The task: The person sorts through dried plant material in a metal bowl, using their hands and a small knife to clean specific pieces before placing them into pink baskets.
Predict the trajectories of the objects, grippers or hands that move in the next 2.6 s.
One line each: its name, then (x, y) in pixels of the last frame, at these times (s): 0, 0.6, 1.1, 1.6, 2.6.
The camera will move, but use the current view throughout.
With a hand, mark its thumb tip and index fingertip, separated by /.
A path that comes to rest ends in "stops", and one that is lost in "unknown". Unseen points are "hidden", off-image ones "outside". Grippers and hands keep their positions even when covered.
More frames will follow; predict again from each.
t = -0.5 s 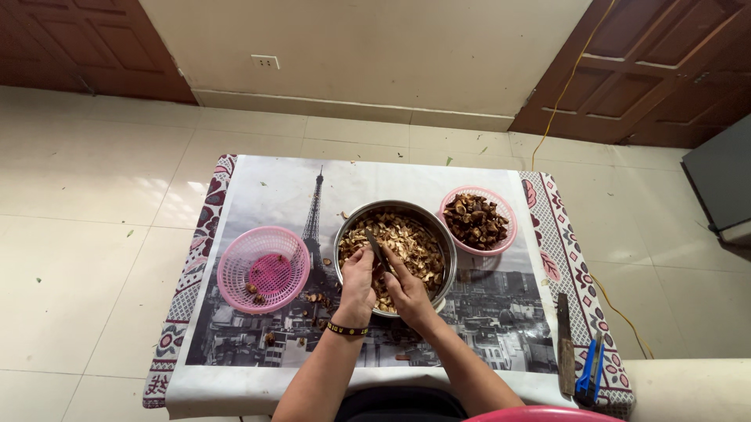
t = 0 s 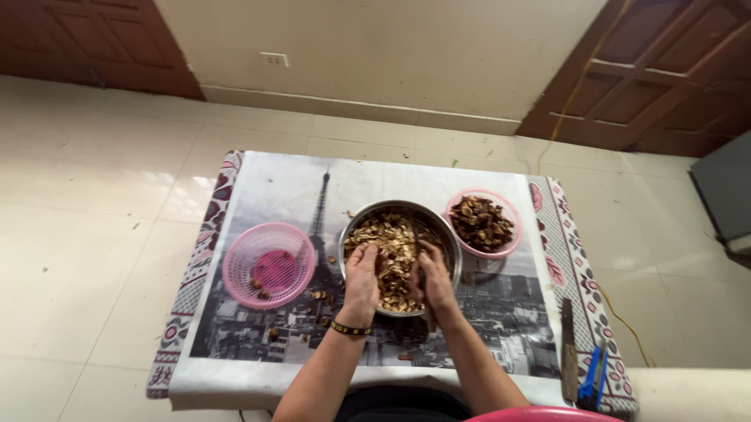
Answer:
small knife: (421, 279) (431, 275) (421, 278) (387, 295) (392, 278)
small brown dried plant piece: (256, 284) (256, 284) (295, 276) (347, 265) (371, 252)
left hand: (375, 244)/(378, 244) (301, 259)/(302, 258) (290, 266)/(287, 265) (349, 270)/(348, 265) (381, 253)/(382, 246)
right hand: (424, 257)/(418, 243) (428, 265)/(425, 244) (419, 271)/(416, 248) (386, 290)/(374, 262) (395, 288)/(394, 252)

